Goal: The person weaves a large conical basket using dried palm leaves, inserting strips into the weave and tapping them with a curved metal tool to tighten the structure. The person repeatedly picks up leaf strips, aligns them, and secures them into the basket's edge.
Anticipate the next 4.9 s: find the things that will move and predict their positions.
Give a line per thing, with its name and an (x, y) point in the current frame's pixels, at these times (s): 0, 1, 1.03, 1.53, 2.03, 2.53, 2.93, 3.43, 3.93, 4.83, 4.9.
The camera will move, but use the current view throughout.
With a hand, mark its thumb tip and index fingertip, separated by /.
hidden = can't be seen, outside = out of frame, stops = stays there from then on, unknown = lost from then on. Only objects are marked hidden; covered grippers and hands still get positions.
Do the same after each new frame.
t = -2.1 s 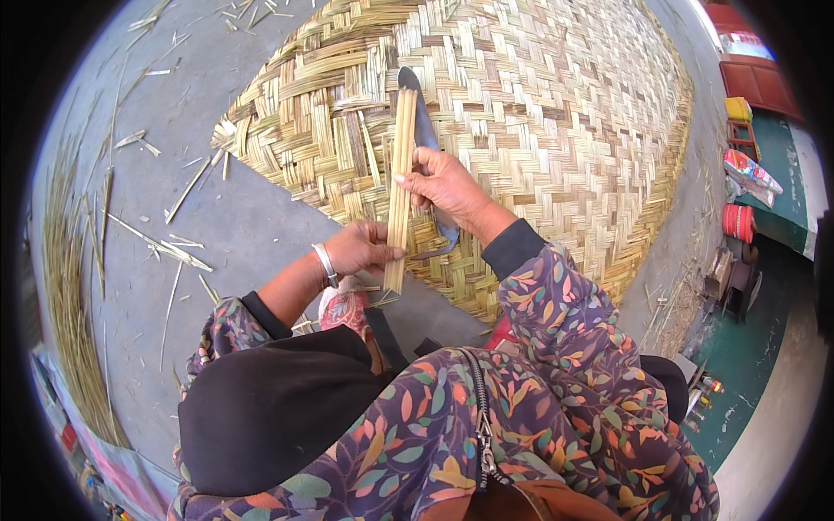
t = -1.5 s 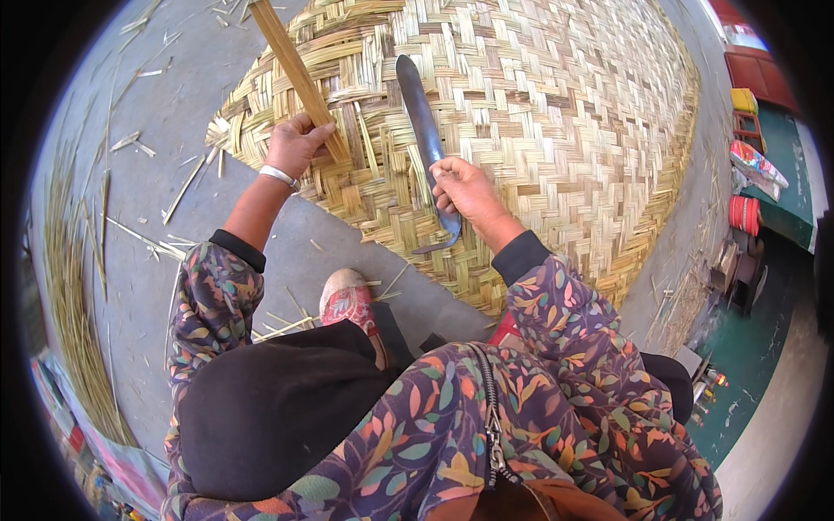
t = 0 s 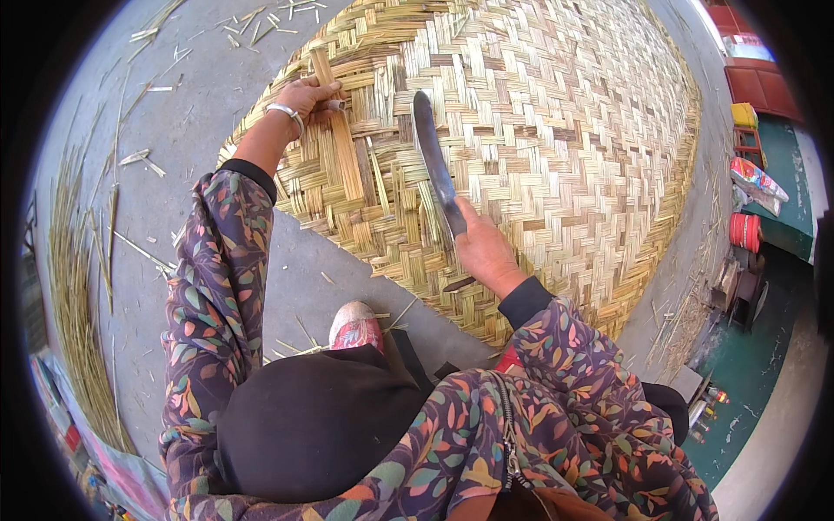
curved metal blade tool: (442, 182) (439, 172) (442, 171) (395, 185) (375, 177) (369, 165) (380, 168) (426, 120) (412, 206) (439, 211) (437, 209)
wide flat palm leaf strip: (339, 128) (342, 130) (341, 131) (341, 137) (342, 139) (345, 159) (345, 159) (345, 152) stops
forked palm leaf strip: (112, 234) (112, 234) (112, 234) (112, 234) (112, 234) (112, 234) (112, 234) (112, 234) (112, 234) (155, 257) (175, 263)
left hand: (338, 81)/(340, 86) (347, 95)/(346, 103) (347, 95)/(346, 103) (338, 104)/(337, 114) (337, 105)/(331, 124) (341, 119)/(336, 129) (334, 140)/(326, 138) (308, 137)/(312, 142) (139, 244)/(134, 251) (168, 271)/(168, 278) (190, 278)/(192, 286)
right hand: (462, 235)/(467, 201) (463, 213)/(469, 212) (466, 209)/(471, 208) (407, 222)/(413, 197) (375, 213)/(382, 183) (371, 196)/(373, 161) (390, 207)/(388, 179) (443, 198)/(447, 131) (453, 253)/(433, 215) (489, 260)/(459, 219) (487, 260)/(457, 218)

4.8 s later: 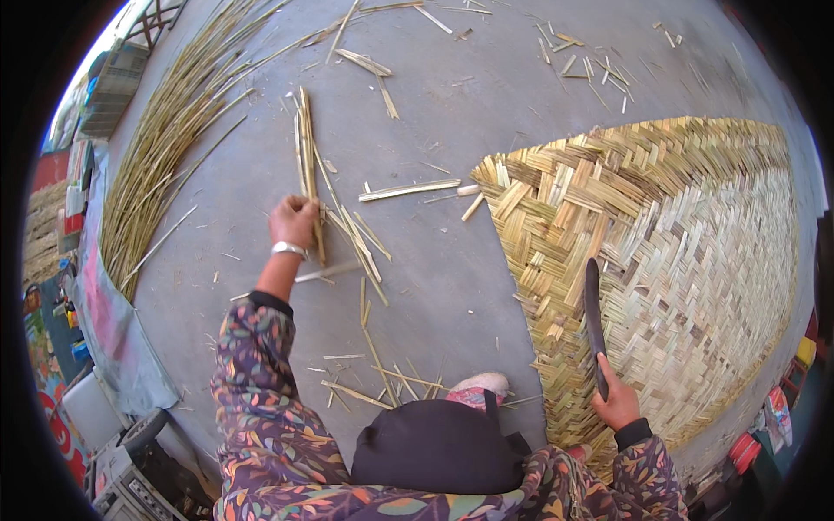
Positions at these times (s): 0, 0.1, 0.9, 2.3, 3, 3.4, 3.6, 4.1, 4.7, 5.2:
curved metal blade tool: (596, 339) (596, 337) (608, 353) (637, 367) (637, 367) (637, 367) (637, 367) (637, 367) (624, 352) (622, 352)
forked palm leaf strip: (310, 176) (336, 203) (367, 235) (576, 374) (581, 374) (582, 374) (584, 370) (591, 318) (606, 233) (611, 255)
left hand: (315, 199)/(309, 204) (340, 227)/(335, 235) (379, 234)/(360, 238) (561, 382)/(558, 380) (554, 392)/(549, 393) (557, 390)/(554, 388) (560, 390)/(558, 386) (552, 376)/(549, 371) (584, 304)/(578, 296) (591, 324)/(587, 316)
right hand: (601, 396)/(603, 353) (600, 394)/(603, 352) (603, 401)/(614, 366) (590, 354)/(580, 351) (587, 355)/(580, 356) (596, 352)/(588, 355) (592, 351)/(586, 353) (598, 356)/(589, 352) (618, 356)/(616, 353) (617, 355)/(613, 354)

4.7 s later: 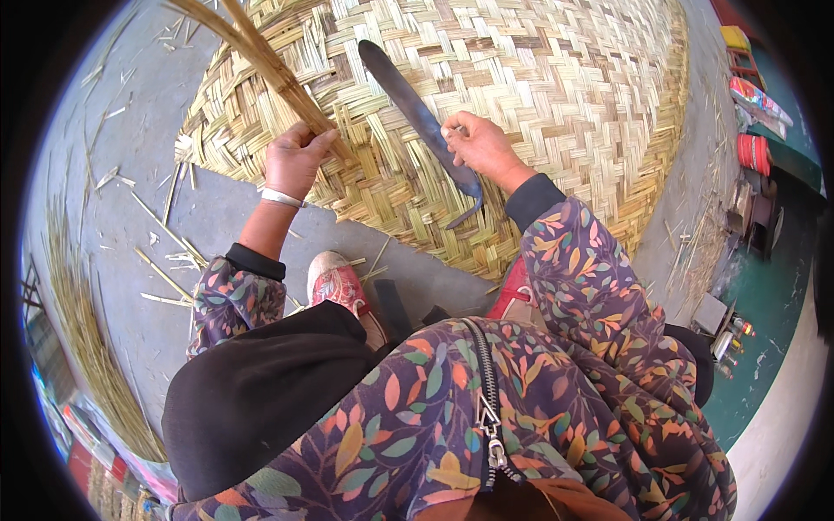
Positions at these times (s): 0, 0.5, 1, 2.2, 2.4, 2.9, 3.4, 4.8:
forked palm leaf strip: (276, 76) (282, 83) (264, 118) (333, 88) (336, 88) (310, 86) (278, 94) (332, 87)
left hand: (332, 132)/(330, 132) (347, 138)/(347, 137) (339, 150)/(337, 152) (360, 140)/(355, 143) (362, 138)/(360, 140) (355, 143)/(353, 145) (345, 147)/(344, 151) (362, 144)/(356, 149)
right hand: (443, 134)/(445, 135) (444, 135)/(445, 138) (445, 136)/(443, 138) (442, 135)/(442, 139) (444, 136)/(444, 136) (448, 139)/(449, 135) (454, 143)/(453, 137) (435, 161)/(444, 131)

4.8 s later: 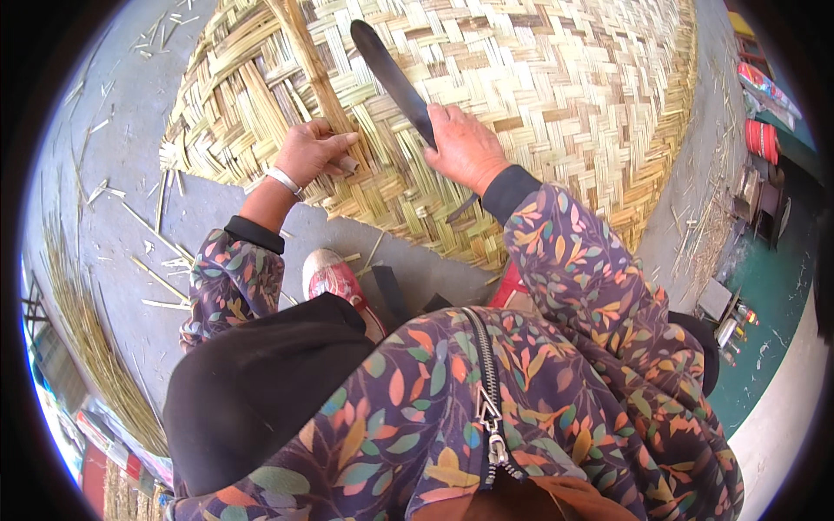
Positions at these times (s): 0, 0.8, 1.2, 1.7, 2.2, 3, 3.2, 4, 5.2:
curved metal blade tool: (412, 108) (412, 119) (394, 107) (398, 113) (391, 109) (408, 122) (419, 125) (397, 149) (374, 132)
forked palm leaf strip: (317, 78) (320, 63) (314, 55) (327, 84) (323, 70) (343, 125) (343, 116) (341, 116) (352, 134)
left hand: (352, 136)/(347, 140) (329, 56)/(324, 68) (313, 24)/(321, 33) (337, 71)/(337, 82) (332, 48)/(328, 57) (368, 197)/(371, 172) (329, 95)/(312, 83) (336, 85)/(320, 82) (354, 111)/(340, 122)
right hand: (430, 149)/(438, 118) (458, 153)/(434, 114) (435, 134)/(416, 103) (425, 135)/(407, 110) (423, 131)/(408, 107) (429, 148)/(417, 114) (436, 153)/(429, 129) (404, 179)/(399, 150) (387, 168)/(384, 137)

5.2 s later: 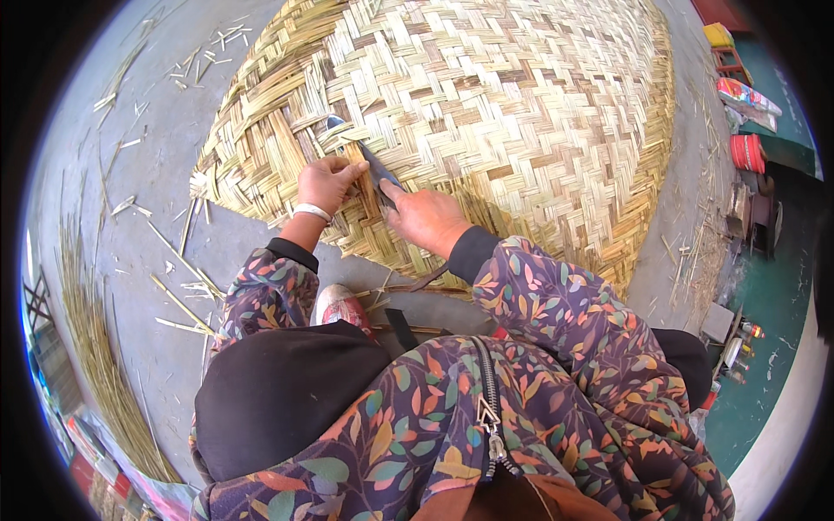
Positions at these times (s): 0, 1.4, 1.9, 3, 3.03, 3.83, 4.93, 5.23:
curved metal blade tool: (383, 181) (395, 197) (383, 184) (482, 189) (486, 189) (468, 182) (448, 176) (448, 176)
pair of narrow palm leaf strips: (182, 307) (182, 307) (182, 307) (187, 325) (187, 326) (206, 259) (327, 220) (338, 224)
left hand: (365, 162)/(353, 172) (301, 187)/(296, 199) (231, 285)/(225, 296) (207, 327)/(203, 328) (207, 327)/(201, 329) (236, 258)/(241, 254) (331, 226)/(346, 228) (356, 242)/(364, 250)
right hand: (394, 213)/(391, 186) (421, 233)/(408, 201) (427, 219)/(414, 186) (546, 259)/(526, 206) (548, 261)/(530, 210) (507, 223)/(497, 193) (337, 199)/(336, 205) (337, 208)/(344, 212)

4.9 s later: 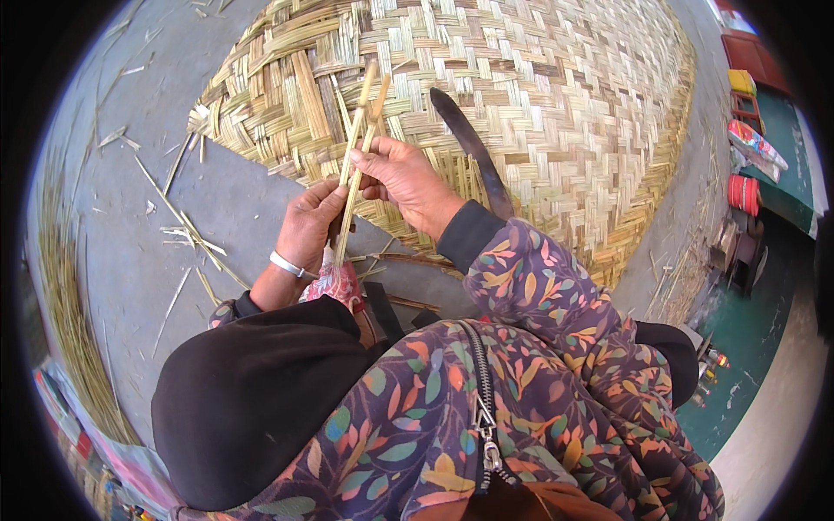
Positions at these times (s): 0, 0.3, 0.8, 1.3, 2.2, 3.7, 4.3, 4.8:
pair of narrow palm leaf strips: (354, 169) (364, 175) (378, 164) (409, 141) (379, 90) (353, 118) (355, 123) (355, 129)
left hand: (339, 182)/(354, 188) (364, 203)/(370, 214) (391, 216)/(384, 230) (391, 213)/(387, 214) (354, 178)/(360, 168) (354, 80)/(347, 90) (352, 94)/(345, 104) (352, 103)/(351, 114)
right hand: (354, 153)/(350, 160) (349, 164)/(355, 169) (360, 155)/(369, 164) (395, 180)/(399, 183) (361, 109)/(365, 115) (357, 121)/(364, 120) (495, 218)/(502, 177) (500, 194)/(506, 186)

